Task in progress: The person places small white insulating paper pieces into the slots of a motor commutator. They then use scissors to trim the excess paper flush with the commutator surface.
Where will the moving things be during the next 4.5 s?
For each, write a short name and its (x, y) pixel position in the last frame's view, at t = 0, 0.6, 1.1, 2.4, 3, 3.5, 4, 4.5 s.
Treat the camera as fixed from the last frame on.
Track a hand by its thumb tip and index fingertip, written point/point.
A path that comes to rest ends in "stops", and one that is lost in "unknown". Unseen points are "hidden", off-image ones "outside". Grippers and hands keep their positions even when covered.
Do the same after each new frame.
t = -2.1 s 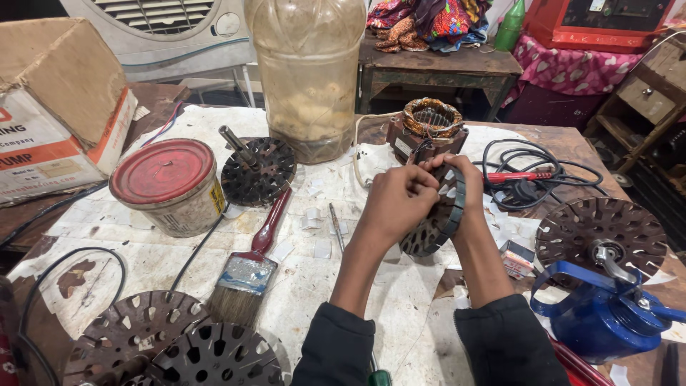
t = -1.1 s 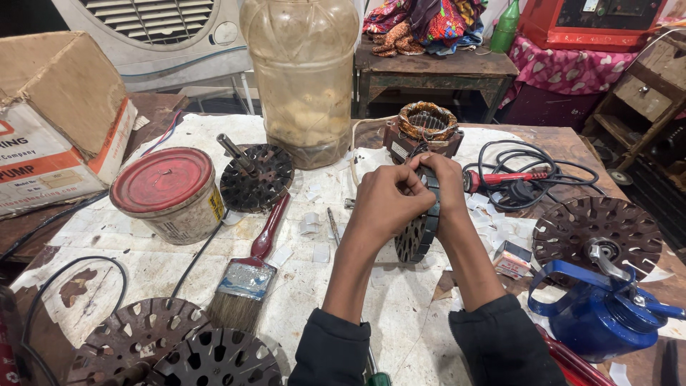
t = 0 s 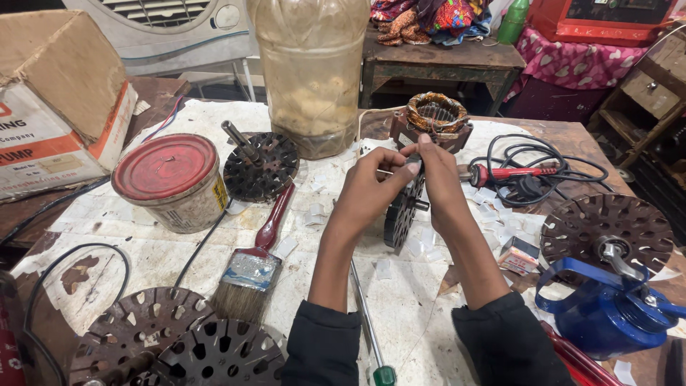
dark slotted metal motor core with shaft: (404, 204) (397, 195) stops
left hand: (414, 166)/(405, 165) (387, 172)/(380, 149) (387, 173)/(372, 155) (386, 147)/(386, 143) (378, 150)/(379, 143) (388, 150)/(391, 144) (384, 154)/(387, 151) (384, 157)/(382, 153)
right hand: (425, 136)/(403, 156) (427, 163)/(419, 153) (474, 200)/(468, 190) (405, 145)/(401, 146) (386, 170)/(387, 139) (398, 160)/(396, 147) (392, 159)/(392, 149) (396, 165)/(390, 153)

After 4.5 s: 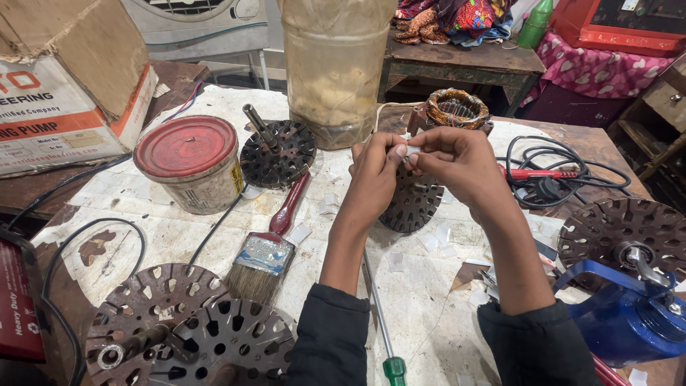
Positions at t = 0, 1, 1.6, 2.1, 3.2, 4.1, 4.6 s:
dark slotted metal motor core with shaft: (407, 188) (398, 194) (401, 194) (401, 195) (404, 195) (398, 196) (397, 197)
left hand: (403, 148)/(400, 144) (391, 148)/(386, 147) (397, 152)/(399, 152) (402, 152)/(397, 153) (414, 156)/(399, 146) (384, 137)/(396, 148) (381, 134)/(397, 148)
right hand: (414, 156)/(409, 144) (412, 153)/(413, 154) (417, 151)/(418, 150) (415, 150)/(423, 143) (415, 159)/(415, 150) (419, 152)/(402, 150) (418, 156)/(401, 147)

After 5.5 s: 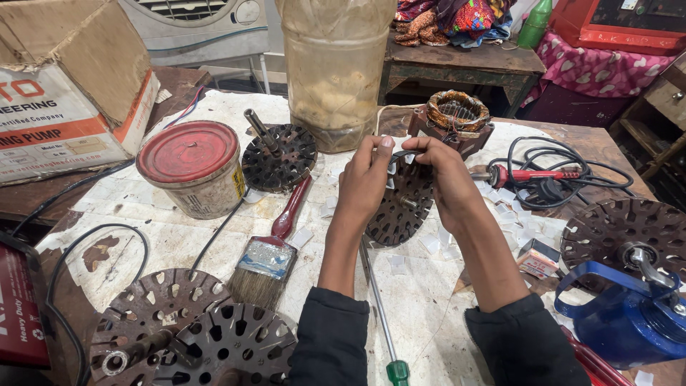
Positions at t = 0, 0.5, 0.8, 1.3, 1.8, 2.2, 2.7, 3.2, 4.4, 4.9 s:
dark slotted metal motor core with shaft: (399, 198) (400, 199) (398, 199) (398, 198) (393, 197) (395, 197) (411, 205) (400, 194) (411, 178) (413, 208)
small white insulating paper piece: (409, 158) (408, 157) (407, 158) (402, 158) (396, 157) (392, 157) (414, 166) (419, 194) (426, 162) (421, 165)
left hand: (389, 138)/(389, 150) (411, 164)/(394, 151) (409, 162)/(391, 153) (401, 155)/(384, 154) (388, 149)/(383, 151) (377, 144)/(377, 163) (396, 141)/(391, 155) (372, 127)/(378, 156) (402, 140)/(391, 171) (386, 160)/(398, 168)
right hand: (422, 160)/(407, 148) (414, 178)/(403, 150) (414, 180)/(402, 150) (417, 177)/(398, 147) (440, 162)/(433, 152) (406, 163)/(400, 149) (419, 179)/(424, 157) (408, 215)/(410, 189) (431, 169)/(434, 149) (426, 177)/(433, 152)

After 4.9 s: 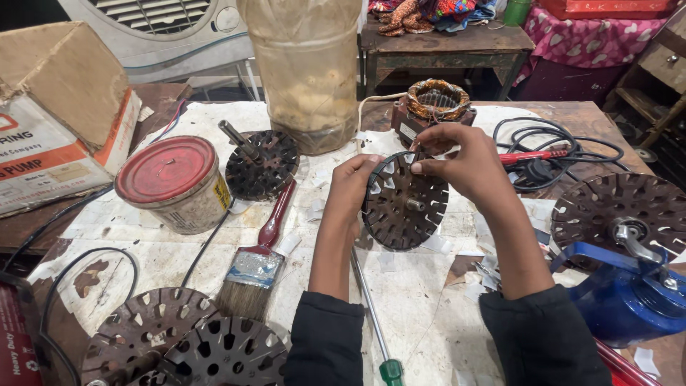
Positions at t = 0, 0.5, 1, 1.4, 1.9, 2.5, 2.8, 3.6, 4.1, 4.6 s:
left hand: (375, 156)/(388, 163) (387, 164)/(395, 152) (388, 164)/(396, 155) (387, 156)/(392, 157) (385, 154)/(391, 161) (388, 155)/(394, 160) stops
right hand: (415, 169)/(419, 144) (405, 159)/(419, 156) (402, 160)/(412, 156) (400, 160)/(414, 161) (400, 156)/(412, 159) (400, 165)/(409, 158) (398, 161)/(412, 158) (401, 163)/(411, 160) (409, 172)/(410, 160) (405, 176)/(407, 161)

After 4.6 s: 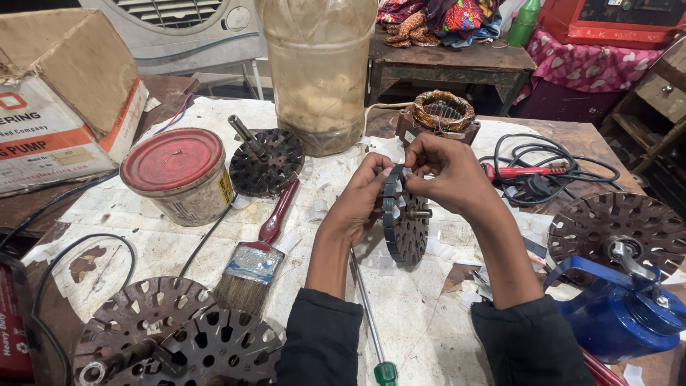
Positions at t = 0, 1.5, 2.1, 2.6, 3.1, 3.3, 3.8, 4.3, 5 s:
dark slotted metal motor core with shaft: (405, 214) (403, 214) (411, 206) (411, 201) (382, 187) (383, 187) (398, 193) (400, 192) (405, 185)
small white insulating paper piece: hidden hidden hidden hidden hidden (435, 171) (408, 155) (398, 143) (397, 149)
left hand: (392, 167)/(394, 170) (398, 169)/(401, 162) (410, 177)/(408, 154) (405, 167)/(397, 153) (364, 157)/(354, 145) (367, 156)/(362, 141) (396, 163)/(394, 144) (397, 146)/(390, 148) (392, 152)/(395, 147)
right hand: (406, 183)/(409, 169) (410, 180)/(423, 167) (482, 188)/(489, 195) (475, 192)/(469, 181) (448, 199)/(447, 192) (443, 174)/(443, 169) (414, 159)/(407, 145) (407, 153)/(407, 149) (414, 161)/(409, 129)

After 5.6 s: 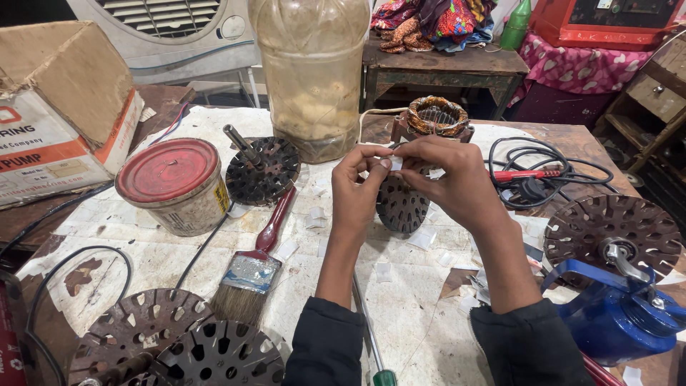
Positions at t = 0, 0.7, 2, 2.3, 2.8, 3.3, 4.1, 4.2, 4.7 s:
dark slotted metal motor core with shaft: (402, 188) (403, 188) (398, 200) (398, 201) (405, 201) stops
small white insulating paper piece: (394, 163) (428, 154) (405, 160) (405, 161) (415, 168) (413, 167) hidden hidden hidden
left hand: (389, 161)/(392, 155) (387, 166)/(388, 142) (384, 159)/(400, 154) (382, 159)/(398, 154) (406, 166)/(406, 154) (412, 171)/(397, 152) (415, 170)/(403, 158) (414, 171)/(403, 159) (419, 175)/(406, 162)
right hand: (403, 174)/(399, 153) (430, 157)/(434, 150) (411, 162)/(413, 160) (405, 167)/(421, 149) (418, 175)/(406, 156) (415, 170)/(408, 157) (415, 176)/(402, 157) stops

